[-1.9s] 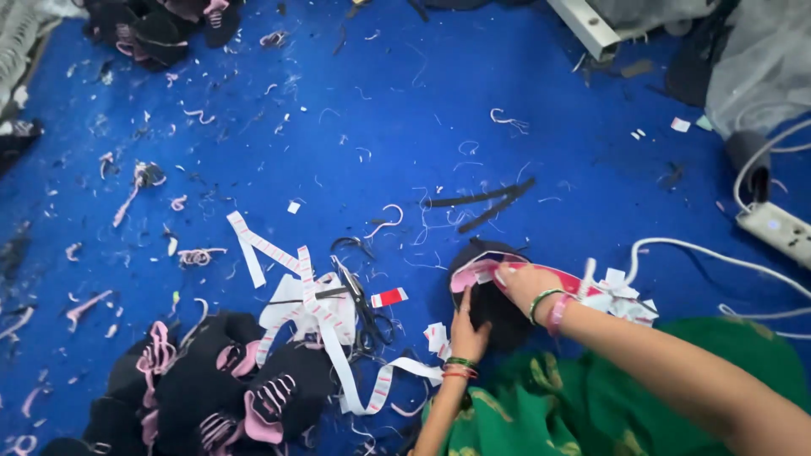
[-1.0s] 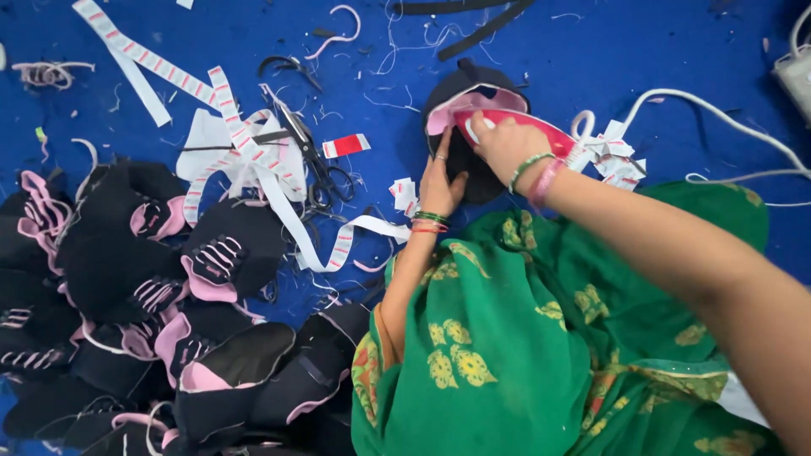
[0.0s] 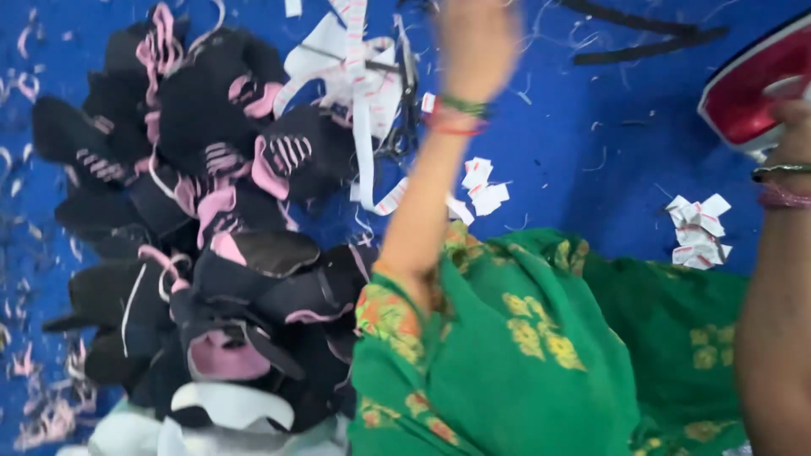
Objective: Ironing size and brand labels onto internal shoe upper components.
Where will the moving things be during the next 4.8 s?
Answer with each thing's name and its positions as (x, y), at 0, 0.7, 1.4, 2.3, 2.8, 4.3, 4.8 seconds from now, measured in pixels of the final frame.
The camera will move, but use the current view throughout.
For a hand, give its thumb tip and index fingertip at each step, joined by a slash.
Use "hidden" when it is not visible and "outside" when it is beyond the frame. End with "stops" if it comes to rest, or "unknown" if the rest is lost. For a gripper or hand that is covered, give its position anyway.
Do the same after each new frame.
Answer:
red and white electric iron: (767, 91) (779, 107) (779, 107) (779, 107) (779, 107) (775, 110) (668, 156)
black shoe upper with pink lining: (304, 155) (264, 144) (564, 104) (597, 136) (600, 138) (589, 142) (597, 139)
small white label: hidden hidden hidden (502, 144) (608, 116) (595, 124) (597, 122)
left hand: (510, 3)/outside (213, 154)/(195, 145) (486, 107)/(488, 81) (490, 135)/(495, 130) (608, 101)/(610, 99) (566, 157)/(591, 121) (578, 156)/(598, 122)
right hand: (761, 112)/(768, 87) (742, 181)/(782, 162) (581, 129)/(598, 103) (593, 163)/(622, 128) (579, 177)/(607, 130) (788, 112)/outside (621, 142)/(639, 113)

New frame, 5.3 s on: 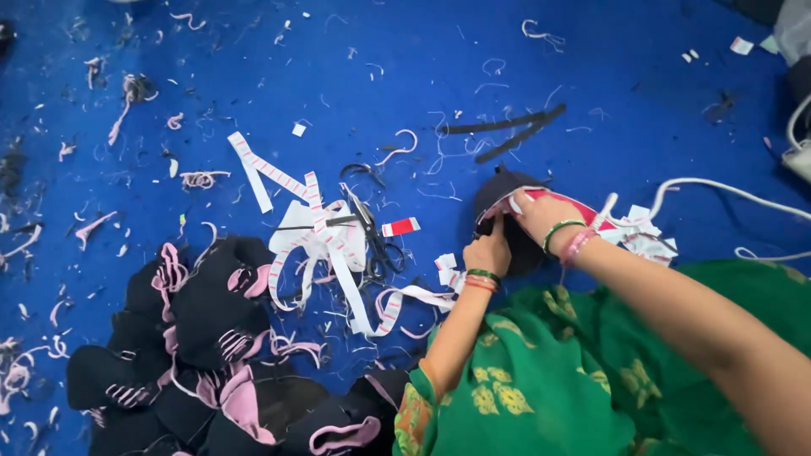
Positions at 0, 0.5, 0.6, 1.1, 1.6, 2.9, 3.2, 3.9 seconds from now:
red and white electric iron: (558, 213) (550, 237) (540, 227) (543, 222) (545, 222) hidden (592, 168) (604, 163)
black shoe upper with pink lining: (213, 323) (213, 323) (213, 323) (213, 323) (213, 323) (185, 339) (216, 288) (498, 217)
left hand: (500, 241)/(498, 207) (490, 244)/(475, 211) (494, 246)/(488, 208) (497, 248)/(487, 212) (498, 245)/(490, 207) (197, 289)/(148, 302) (224, 318)/(211, 307) (481, 263)/(494, 250)

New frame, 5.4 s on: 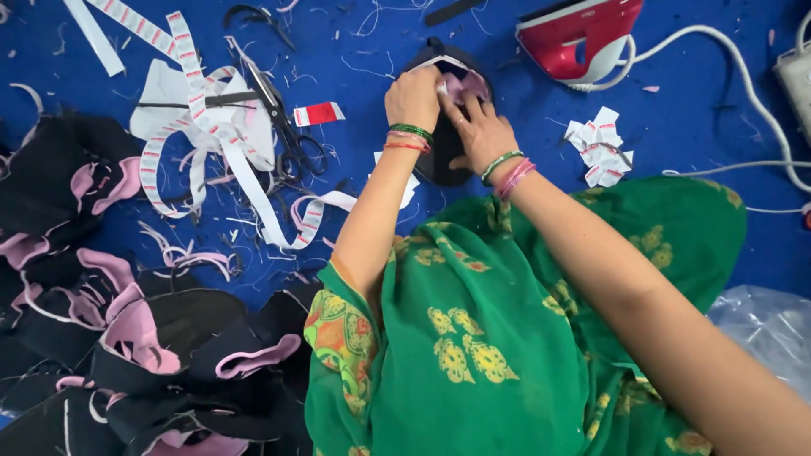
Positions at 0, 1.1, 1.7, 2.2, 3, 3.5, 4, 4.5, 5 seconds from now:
red and white electric iron: (578, 38) (577, 29) (498, 106) (500, 133) (470, 128) (469, 126) (501, 137) (483, 112) (570, 149)
black shoe upper with pink lining: (449, 111) (447, 116) (445, 111) (445, 110) (439, 103) (439, 103) (439, 103) (434, 99) outside
small white label: (444, 86) (435, 101) (436, 100) (437, 99) hidden hidden (425, 89) hidden hidden
left hand: (433, 83)/(438, 79) (428, 145)/(432, 101) stops
right hand: (456, 171)/(448, 89) (567, 51)/(601, 32) (445, 124)/(460, 86) (456, 116)/(481, 84) (438, 115)/(449, 80) (434, 104)/(449, 73) (462, 134)/(475, 100) (436, 108)/(453, 67) (548, 122)/(571, 112)

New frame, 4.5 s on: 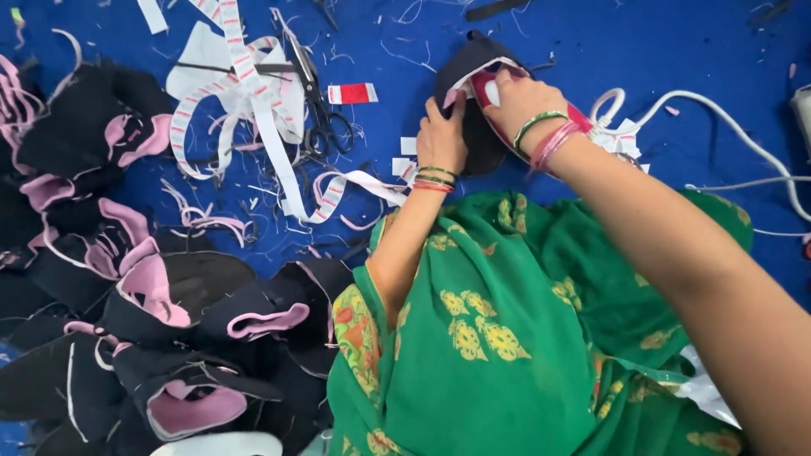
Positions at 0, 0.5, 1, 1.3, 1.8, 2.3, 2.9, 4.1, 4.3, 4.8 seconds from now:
red and white electric iron: (530, 117) (612, 160) (609, 67) (648, 55) (621, 83) stops
black shoe upper with pink lining: (479, 104) outside hidden hidden hidden hidden hidden hidden hidden hidden
black shoe upper with pink lining: (73, 120) (73, 120) (73, 120) (74, 154) (471, 120) (503, 149) (497, 137) (513, 142) (513, 142) (500, 137)
small white label: hidden hidden hidden hidden hidden hidden (634, 156) (548, 175) (478, 141) (486, 115)
left hand: (451, 133)/(460, 89) (472, 8)/(464, 6) (111, 185)/(25, 170) (179, 154)/(164, 150) (443, 116)/(446, 123) (464, 130)/(476, 115) (493, 166)/(498, 115) (543, 165)/(546, 161) (475, 139)/(475, 137) (480, 107)/(484, 97)
right hand: (484, 110)/(503, 73) (592, 131)/(614, 125) (628, 92)/(621, 62) (642, 98)/(665, 58) (491, 184)/(509, 128) (515, 186)/(520, 160) (630, 163)/(631, 150) (650, 195)/(673, 184) (546, 176)/(553, 153) (506, 160)/(490, 135)

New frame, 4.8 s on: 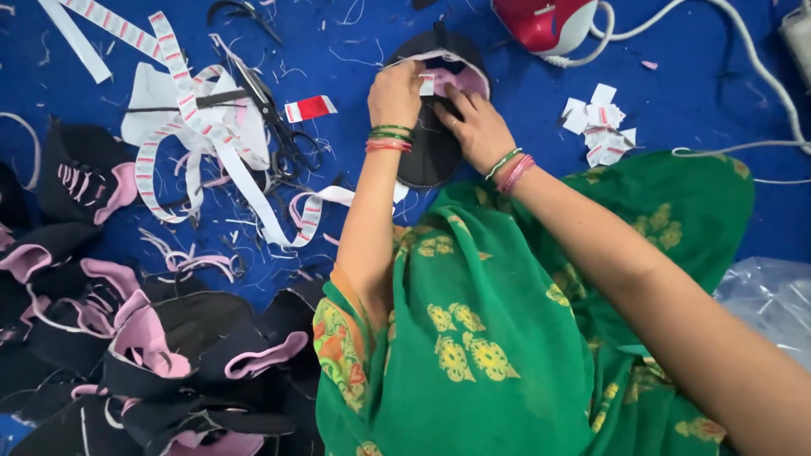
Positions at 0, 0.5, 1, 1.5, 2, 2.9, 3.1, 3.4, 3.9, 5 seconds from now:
red and white electric iron: (545, 23) (545, 23) (545, 23) (536, 23) (457, 108) (452, 107) (452, 103) (462, 113) (448, 106) (450, 104)
black shoe upper with pink lining: (437, 106) (441, 101) (434, 94) (430, 107) (422, 96) (413, 97) (422, 93) (415, 94) (420, 98) (417, 100)
left hand: (420, 77)/(421, 67) (427, 84)/(424, 79) (421, 115)/(422, 80) (426, 114)/(419, 83) (424, 113)/(417, 78) (406, 105)/(392, 79) (414, 103)/(391, 69) (410, 111)/(387, 77) (406, 118)/(393, 80) (396, 125)/(401, 87)
right hand: (456, 128)/(436, 105) (461, 113)/(435, 88) (472, 103)/(455, 82) (538, 24)/outside (439, 93)/(451, 49) (440, 98)/(443, 57) (435, 100)/(436, 60) (442, 102)/(449, 62) (423, 118)/(431, 78) (425, 96)/(436, 60)

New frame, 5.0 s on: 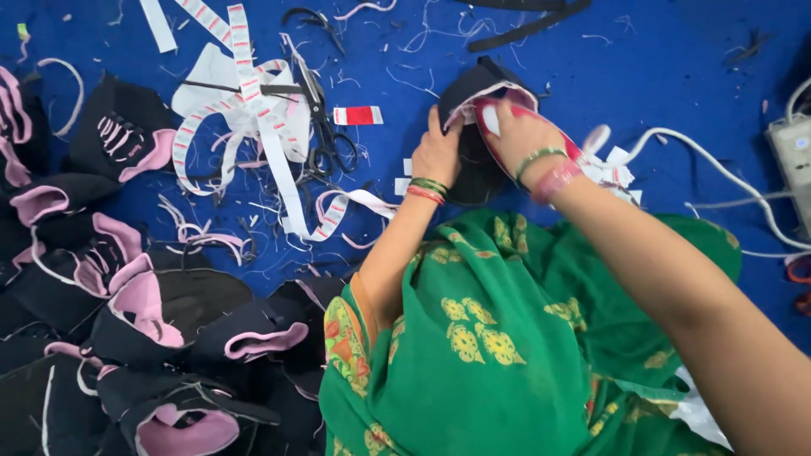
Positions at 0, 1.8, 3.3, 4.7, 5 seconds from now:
red and white electric iron: (526, 137) (601, 74) stops
black shoe upper with pink lining: (171, 314) (102, 305) (504, 142) (516, 129) (513, 132)
left hand: (446, 149)/(460, 115) (73, 298)/(18, 299) (426, 154)/(424, 147) (500, 107)/(501, 102) (499, 111)/(499, 106)
right hand: (487, 128)/(503, 99) (633, 87)/(640, 70) (530, 218)/(541, 201) (505, 166)/(522, 125) (505, 166)/(515, 121)

